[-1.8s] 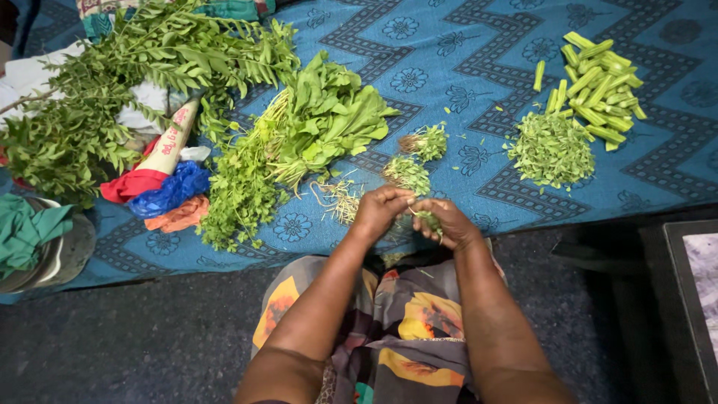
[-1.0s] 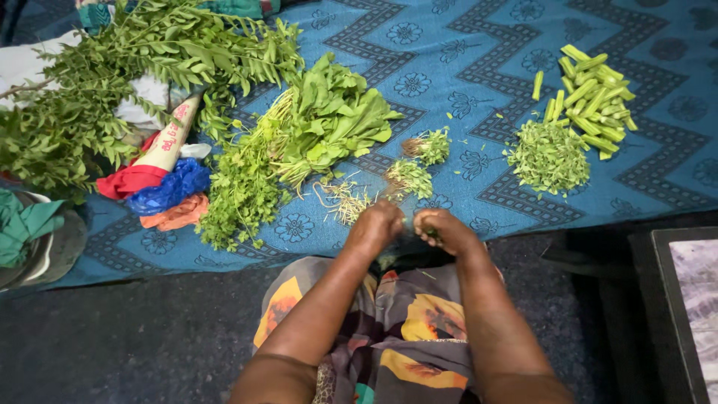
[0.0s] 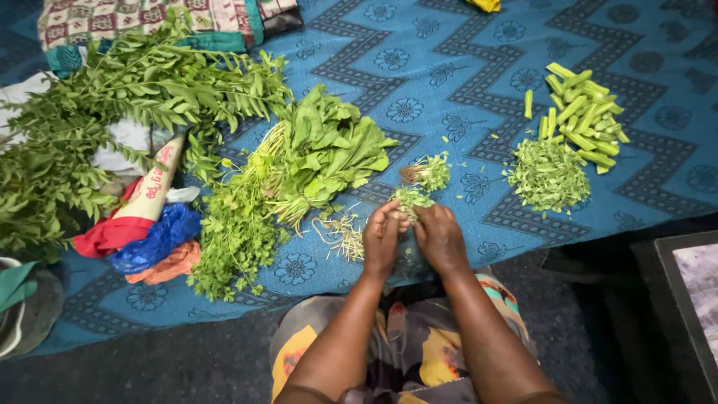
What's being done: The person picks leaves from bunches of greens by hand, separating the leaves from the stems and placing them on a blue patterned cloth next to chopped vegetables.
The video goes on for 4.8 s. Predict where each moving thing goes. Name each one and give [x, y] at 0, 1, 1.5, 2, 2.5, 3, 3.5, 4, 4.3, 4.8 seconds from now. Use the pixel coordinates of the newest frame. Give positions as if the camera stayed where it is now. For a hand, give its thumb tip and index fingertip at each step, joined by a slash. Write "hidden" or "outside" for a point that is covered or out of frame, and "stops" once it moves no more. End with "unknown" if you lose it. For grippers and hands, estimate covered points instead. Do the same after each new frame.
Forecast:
left hand: [395, 216]/[398, 203] [423, 231]/[420, 216] [406, 222]/[407, 215] [415, 233]/[417, 224] [413, 243]/[422, 230] [408, 249]/[410, 247] [407, 231]/[416, 231] [412, 223]/[413, 218] stops
right hand: [417, 226]/[416, 208] [425, 228]/[426, 222] [424, 230]/[424, 218] [428, 231]/[420, 218] [420, 245]/[417, 243] [422, 247]/[426, 256] [452, 223]/[451, 239] [441, 220]/[433, 221] [452, 213]/[444, 215] [446, 217]/[440, 211]

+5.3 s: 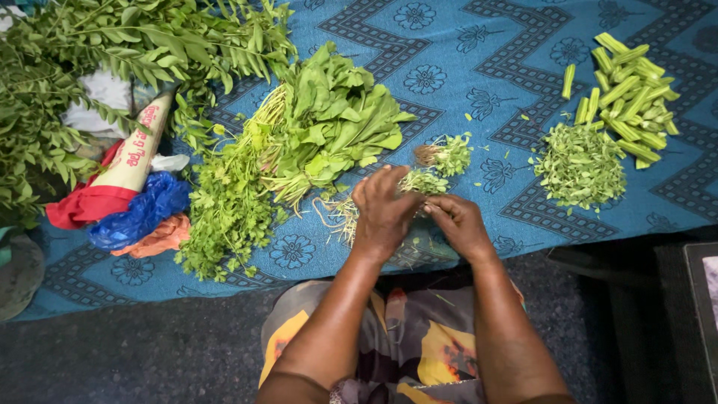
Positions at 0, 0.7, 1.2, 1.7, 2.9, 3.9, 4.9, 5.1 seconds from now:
small bunch of fenugreek greens: [422, 183] [422, 186] [422, 186] [422, 186] [422, 182] [423, 189] [428, 201] [428, 201]
left hand: [417, 208]/[420, 201] [413, 231]/[423, 220] [413, 210]/[416, 207] [385, 196]/[397, 190] [416, 202]/[418, 185] [404, 196]/[412, 195] [402, 220]/[406, 208] [398, 219]/[400, 210]
right hand: [428, 210]/[425, 202] [429, 224]/[426, 238] [437, 214]/[436, 226] [438, 188]/[436, 197] [434, 198]/[434, 195] [450, 189]/[438, 186] [413, 213]/[407, 222] [405, 212]/[400, 223]

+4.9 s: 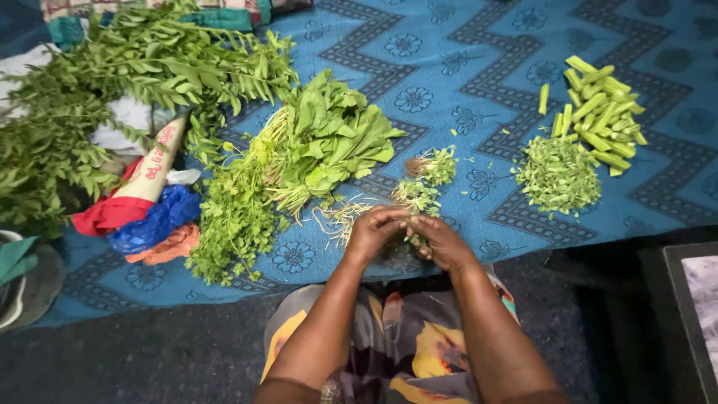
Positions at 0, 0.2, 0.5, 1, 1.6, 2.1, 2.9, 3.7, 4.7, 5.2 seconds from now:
small bunch of fenugreek greens: [416, 196] [416, 196] [416, 196] [416, 196] [416, 196] [416, 196] [416, 196] [416, 196] [416, 196] [416, 181]
left hand: [403, 223]/[407, 212] [400, 223]/[402, 215] [393, 214]/[395, 208] [375, 197]/[380, 189] [395, 181]/[388, 178] [396, 184]/[394, 184] [418, 209]/[420, 202] [366, 205]/[371, 201] [388, 176]/[387, 176] [391, 184]/[392, 189]
right hand: [414, 218]/[409, 227] [407, 217]/[403, 229] [402, 216]/[403, 230] [554, 155]/[558, 144] [446, 192]/[440, 183] [443, 190]/[436, 183] [421, 190]/[414, 204] [447, 182]/[443, 198] [435, 188]/[429, 182] [436, 187]/[423, 187]

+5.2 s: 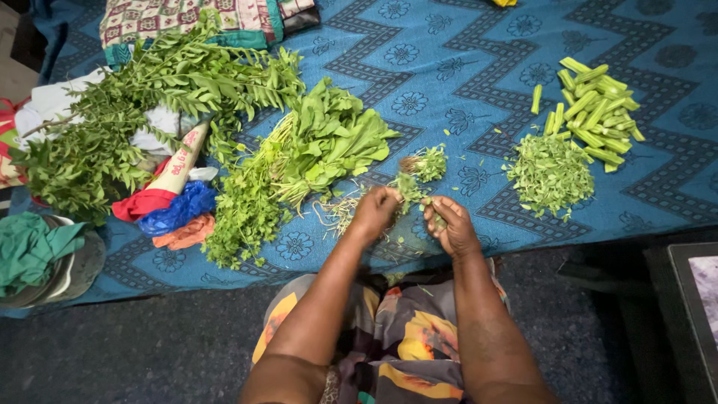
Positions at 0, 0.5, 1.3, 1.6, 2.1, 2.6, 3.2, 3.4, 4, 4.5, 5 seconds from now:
small bunch of fenugreek greens: [408, 190] [410, 189] [407, 192] [420, 202] [406, 199] stops
left hand: [396, 199]/[397, 204] [404, 196]/[408, 200] [398, 202]/[402, 205] [408, 212]/[408, 214] [414, 217]/[412, 214] [405, 228]/[407, 218] [415, 221]/[416, 232] [411, 221]/[413, 230] [385, 194]/[382, 192] [391, 189]/[388, 187] [407, 212]/[407, 208]
right hand: [437, 201]/[425, 202] [432, 203]/[425, 205] [441, 196]/[444, 189] [450, 193]/[427, 200] [423, 207]/[416, 205] [416, 205]/[416, 207] [416, 211]/[409, 197] [416, 206]/[409, 194] [459, 192]/[453, 193] [454, 195]/[446, 202] [431, 202]/[420, 212]

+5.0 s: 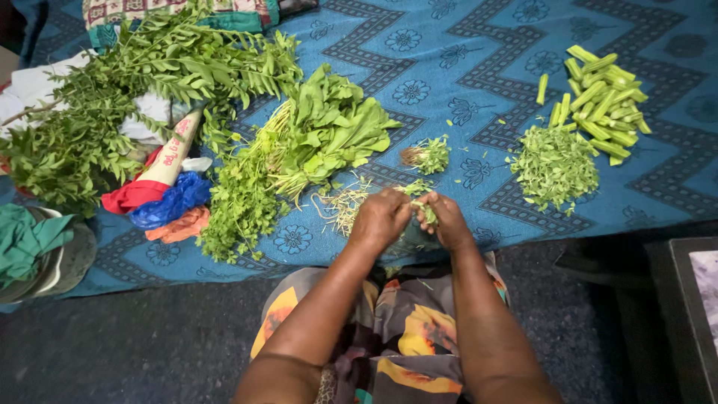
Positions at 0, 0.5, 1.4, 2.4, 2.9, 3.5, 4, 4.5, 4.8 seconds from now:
small bunch of fenugreek greens: [416, 189] [416, 189] [416, 189] [416, 189] [421, 188] [416, 175] [430, 196] [433, 203] [436, 214]
left hand: [408, 205]/[408, 201] [411, 223]/[405, 224] [373, 198]/[370, 186] [407, 195]/[408, 184] [408, 190]/[407, 186] [400, 181]/[402, 177] [412, 200]/[416, 196] [413, 204]/[417, 201] [414, 212]/[420, 206]
right hand: [432, 194]/[420, 204] [414, 212]/[415, 225] [495, 169]/[497, 167] [448, 192]/[447, 198] [448, 193]/[446, 198] [445, 193]/[445, 196] [424, 205]/[422, 195] [424, 207]/[423, 197] [424, 217]/[424, 210]

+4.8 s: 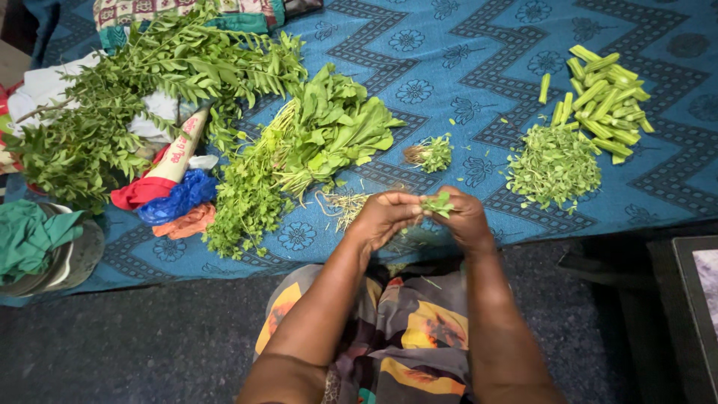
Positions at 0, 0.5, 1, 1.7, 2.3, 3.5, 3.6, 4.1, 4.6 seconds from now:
small bunch of fenugreek greens: [436, 205] [454, 245] [445, 202] [435, 191] [440, 198] [419, 175] [420, 176] [423, 173] [419, 182]
left hand: [416, 208]/[421, 202] [427, 244]/[429, 233] [419, 209]/[423, 201] [415, 200]/[418, 192] [420, 206]/[424, 199] [405, 189]/[406, 182] [406, 189]/[407, 183] [409, 190]/[408, 182] [406, 194]/[405, 184]
right hand: [425, 212]/[425, 205] [445, 249]/[440, 220] [468, 221]/[502, 159] [450, 200]/[452, 186] [457, 190]/[462, 188] [426, 189]/[424, 185] [424, 191]/[422, 186] [419, 192]/[429, 173] [429, 195]/[431, 168]

